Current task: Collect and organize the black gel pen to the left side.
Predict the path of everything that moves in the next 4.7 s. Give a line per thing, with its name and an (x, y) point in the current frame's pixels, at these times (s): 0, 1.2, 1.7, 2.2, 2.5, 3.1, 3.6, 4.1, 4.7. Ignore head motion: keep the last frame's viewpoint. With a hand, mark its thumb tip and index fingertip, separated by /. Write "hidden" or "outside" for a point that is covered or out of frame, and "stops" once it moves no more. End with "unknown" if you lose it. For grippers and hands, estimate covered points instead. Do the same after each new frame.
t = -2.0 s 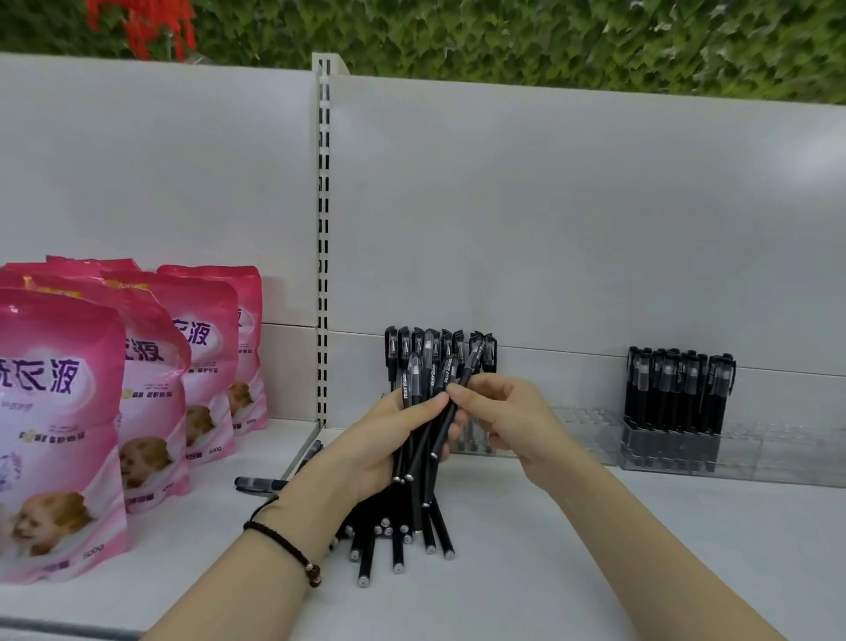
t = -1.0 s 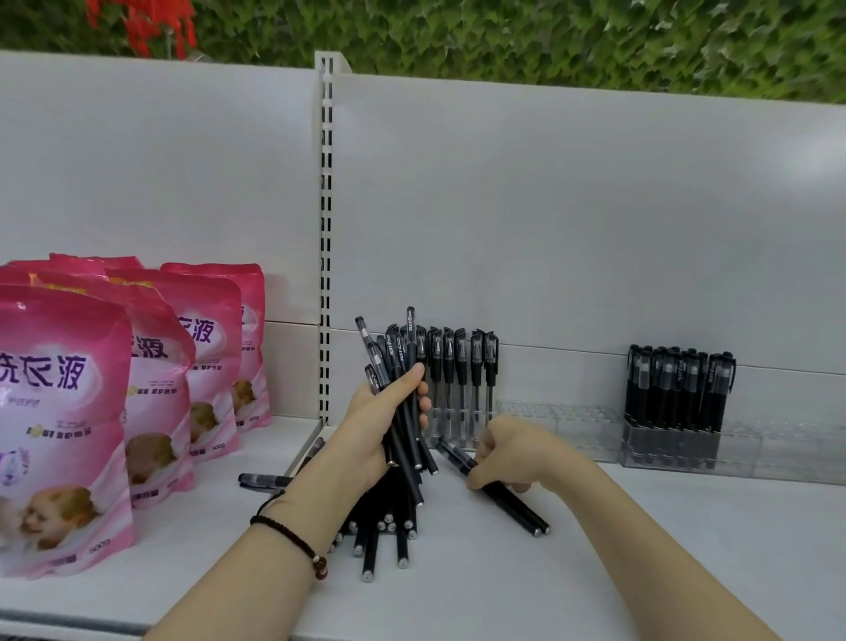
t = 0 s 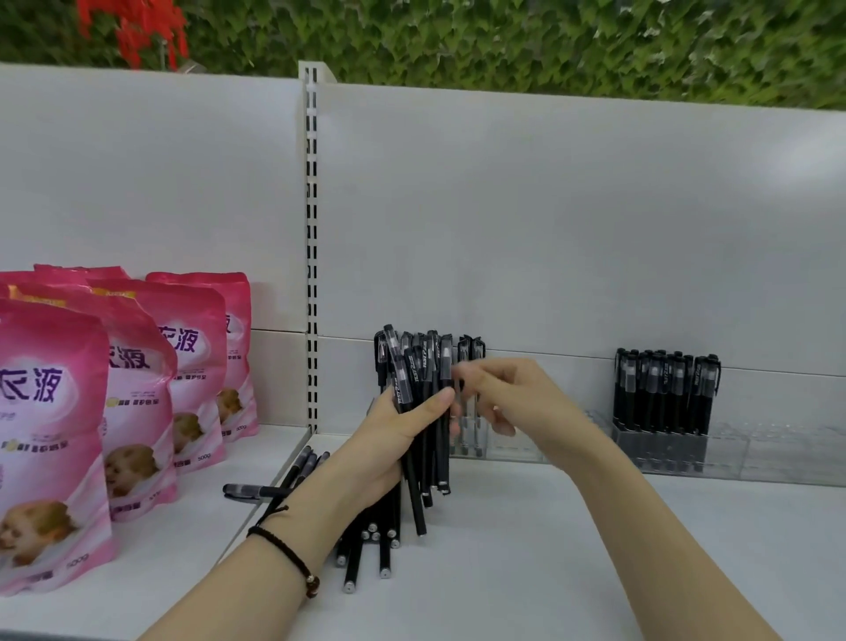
bunch of black gel pens: (422, 420) (451, 413) (460, 404) (586, 379) (692, 387) (691, 400) (680, 403) stops
black gel pen: hidden hidden hidden hidden (720, 368) (752, 365) (741, 372) stops
left hand: (459, 395)/(458, 392) (484, 430)/(473, 400) (490, 410)/(483, 392) (619, 363)/(606, 350) (724, 370)/(716, 362) (723, 377)/(706, 372) (704, 374)/(689, 368) (710, 374)/(692, 367) (714, 376)/(693, 370)
right hand: (457, 360)/(450, 382) (468, 361)/(478, 357) (482, 352)/(482, 367) (604, 328)/(602, 332) (708, 352)/(706, 367) (753, 340)/(751, 349) (742, 353)/(744, 362) stops

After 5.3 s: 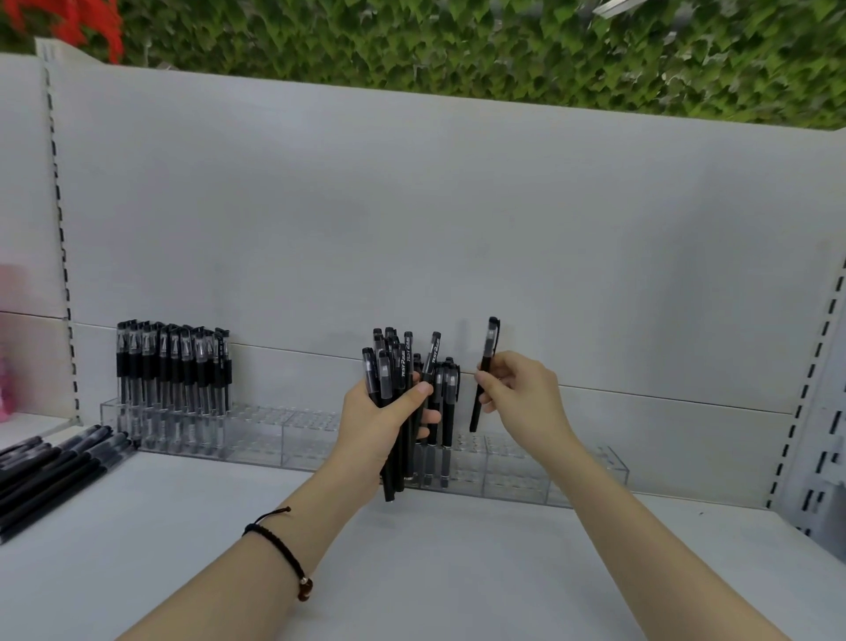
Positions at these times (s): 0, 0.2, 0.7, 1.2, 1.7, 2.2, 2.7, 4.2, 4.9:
bunch of black gel pens: (394, 412) (394, 413) (397, 417) (411, 427) (405, 430) (402, 429) (410, 439) (418, 456) (412, 450)
black gel pen: (484, 374) (479, 379) (465, 413) hidden hidden hidden hidden hidden hidden
black gel pen: hidden hidden hidden (449, 406) (479, 385) (465, 413) hidden hidden hidden
black gel pen: hidden hidden hidden hidden hidden (433, 422) (455, 414) hidden hidden
black gel pen: hidden hidden hidden hidden hidden hidden hidden (508, 369) (478, 420)
left hand: (428, 384)/(421, 376) (429, 384)/(422, 376) (429, 387)/(424, 380) (447, 404)/(445, 394) (439, 387)/(434, 415) (439, 400)/(434, 401) (448, 402)/(446, 412) (457, 414)/(455, 421) (439, 409)/(451, 432)
right hand: (480, 371)/(477, 368) (477, 375)/(474, 375) (463, 409)/(470, 409) (448, 380)/(447, 402) (479, 355)/(477, 372) (454, 404)/(471, 426) (468, 363)/(460, 381) (515, 340)/(513, 353) (480, 387)/(491, 398)

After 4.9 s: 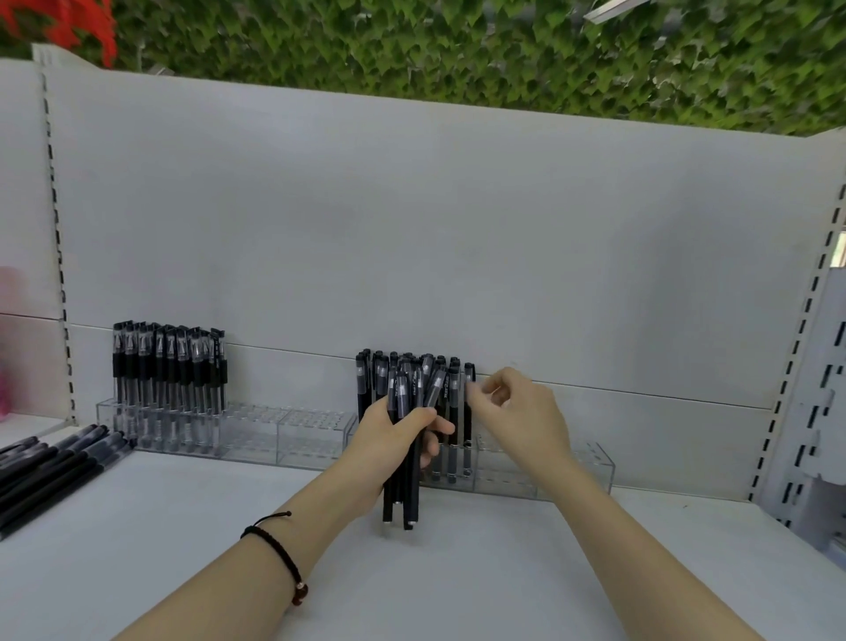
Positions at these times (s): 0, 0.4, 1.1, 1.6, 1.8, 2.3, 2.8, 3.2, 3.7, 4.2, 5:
black gel pen: hidden (436, 418) (486, 388) (478, 403) (494, 385) (471, 418) hidden hidden hidden hidden hidden
black gel pen: hidden hidden hidden hidden hidden (427, 422) (518, 358) (489, 390) (474, 401) (467, 414) hidden
left hand: (431, 406)/(443, 429) (442, 406)/(449, 403) (420, 403)/(407, 393) (426, 401)/(418, 403) (430, 401)/(423, 405) (437, 404)/(435, 404) (422, 390)/(424, 395) (425, 391)/(421, 396) (439, 408)/(432, 414) (433, 399)/(436, 406) (439, 400)/(436, 411)
right hand: (471, 384)/(481, 396) (457, 377)/(455, 378) (507, 345)/(500, 338) (493, 359)/(488, 353) (514, 343)/(510, 332) (483, 363)/(490, 379) (544, 329)/(543, 332) (500, 361)/(500, 360) (484, 373)/(477, 370) (477, 385)/(467, 386) (517, 343)/(506, 345)

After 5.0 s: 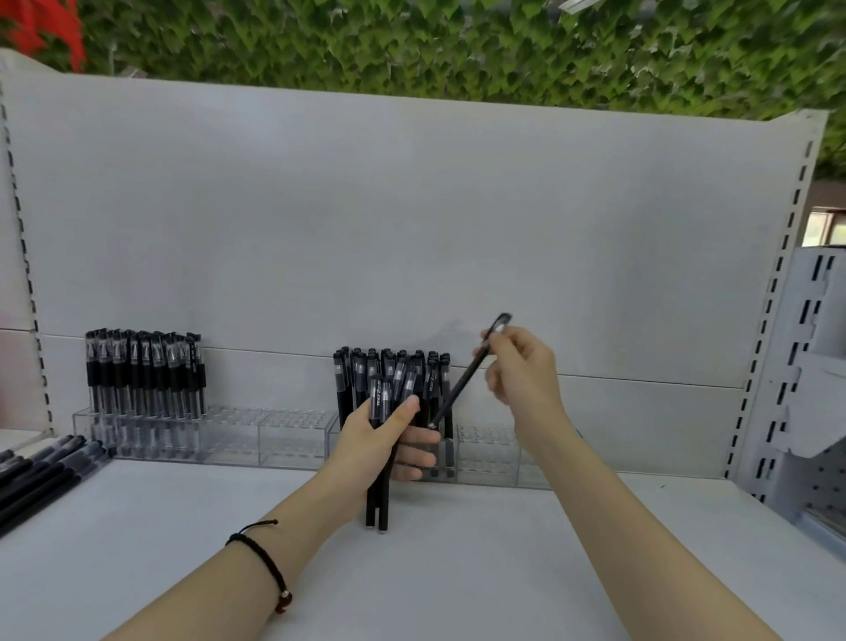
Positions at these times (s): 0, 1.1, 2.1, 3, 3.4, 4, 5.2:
black gel pen: (471, 370) (462, 405) (462, 405) hidden hidden hidden hidden
black gel pen: hidden hidden (483, 377) (467, 410) (467, 410) hidden hidden
black gel pen: hidden hidden hidden (426, 394) (497, 372) (477, 391) hidden
left hand: (417, 394)/(415, 405) (415, 403)/(419, 411) (406, 394)/(410, 408) (422, 400)/(431, 404) (405, 389)/(417, 406) (413, 405)/(422, 412) (415, 407)/(433, 421)
right hand: (493, 334)/(481, 337) (460, 379)/(460, 378) (493, 342)/(489, 346) (442, 363)/(438, 371) (513, 334)/(507, 337) (486, 357)/(481, 358) (511, 342)/(511, 342)

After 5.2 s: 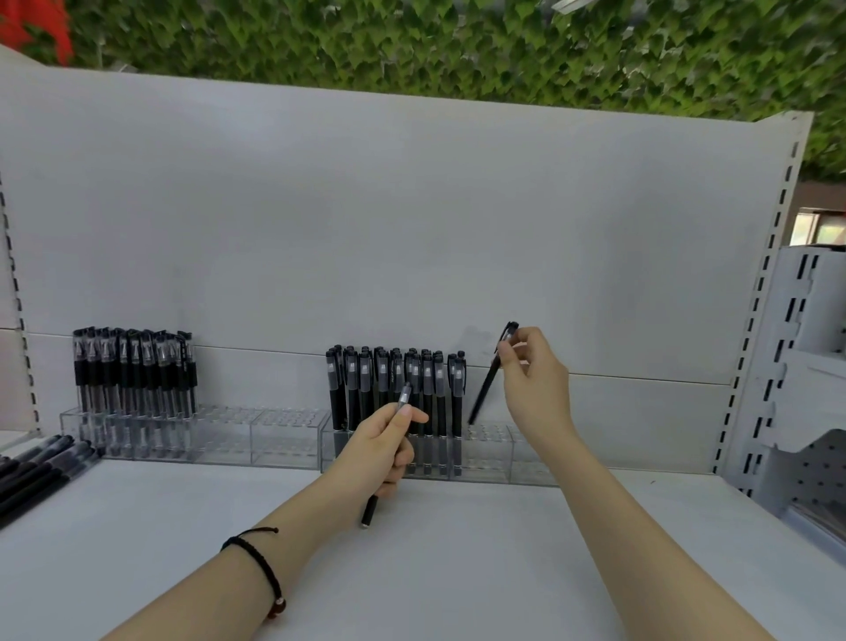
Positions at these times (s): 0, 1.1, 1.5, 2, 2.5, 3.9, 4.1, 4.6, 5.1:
black gel pen: (492, 374) (471, 405) (471, 405) hidden hidden hidden hidden hidden hidden
black gel pen: (385, 459) (487, 384) (486, 396) (477, 409) (466, 407) hidden hidden hidden hidden
bunch of black gel pens: hidden hidden hidden hidden hidden hidden hidden (32, 444) (1, 433)
pair of black gel pens: hidden hidden hidden hidden hidden outside (24, 504) (10, 510) (82, 500)
left hand: (408, 404)/(426, 419) (450, 445)/(435, 456) (445, 473)/(418, 477) (438, 471)/(411, 479) (276, 465)/(264, 446) (36, 402)/(42, 414) (31, 407)/(39, 418) (31, 382)/(28, 422) (6, 374)/(22, 387)
right hand: (504, 339)/(503, 340) (506, 334)/(502, 337) (492, 350)/(491, 354) (480, 371)/(490, 394) (340, 445)/(344, 442) (33, 475)/(57, 479) (44, 477)/(70, 474) (6, 426)/(27, 428) (78, 487)/(122, 476)

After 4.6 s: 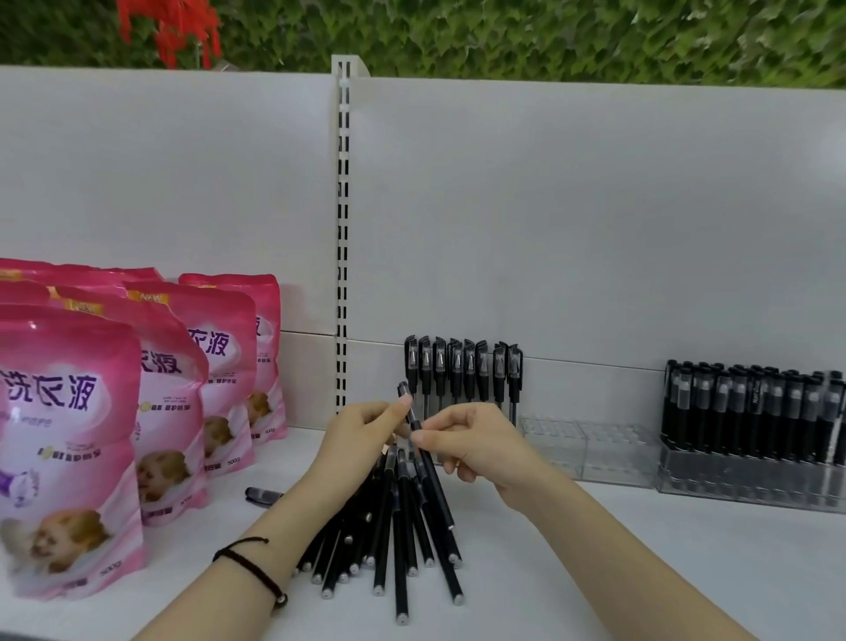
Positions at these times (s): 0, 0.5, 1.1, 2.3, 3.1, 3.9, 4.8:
bunch of black gel pens: (427, 456) (379, 441) (389, 419) (371, 425) (382, 434) (419, 445) (387, 422)
pair of black gel pens: (440, 522) (475, 512) (486, 502) hidden hidden hidden hidden
pair of black gel pens: hidden (447, 541) (447, 541) (449, 539) (478, 514) (442, 410) hidden
pair of black gel pens: hidden hidden hidden hidden (426, 530) (426, 530) (464, 513)
left hand: (406, 393)/(409, 433) (369, 384)/(387, 397) (380, 373)/(405, 390) (358, 365)/(377, 374) (395, 384)/(401, 395) (432, 394)/(461, 413) (403, 378)/(412, 379)
right hand: (409, 438)/(419, 440) (445, 496)/(462, 485) (457, 472)/(477, 468) (410, 502)/(446, 502) (451, 507)/(458, 486) (434, 404)/(433, 412) (437, 514)/(453, 500)

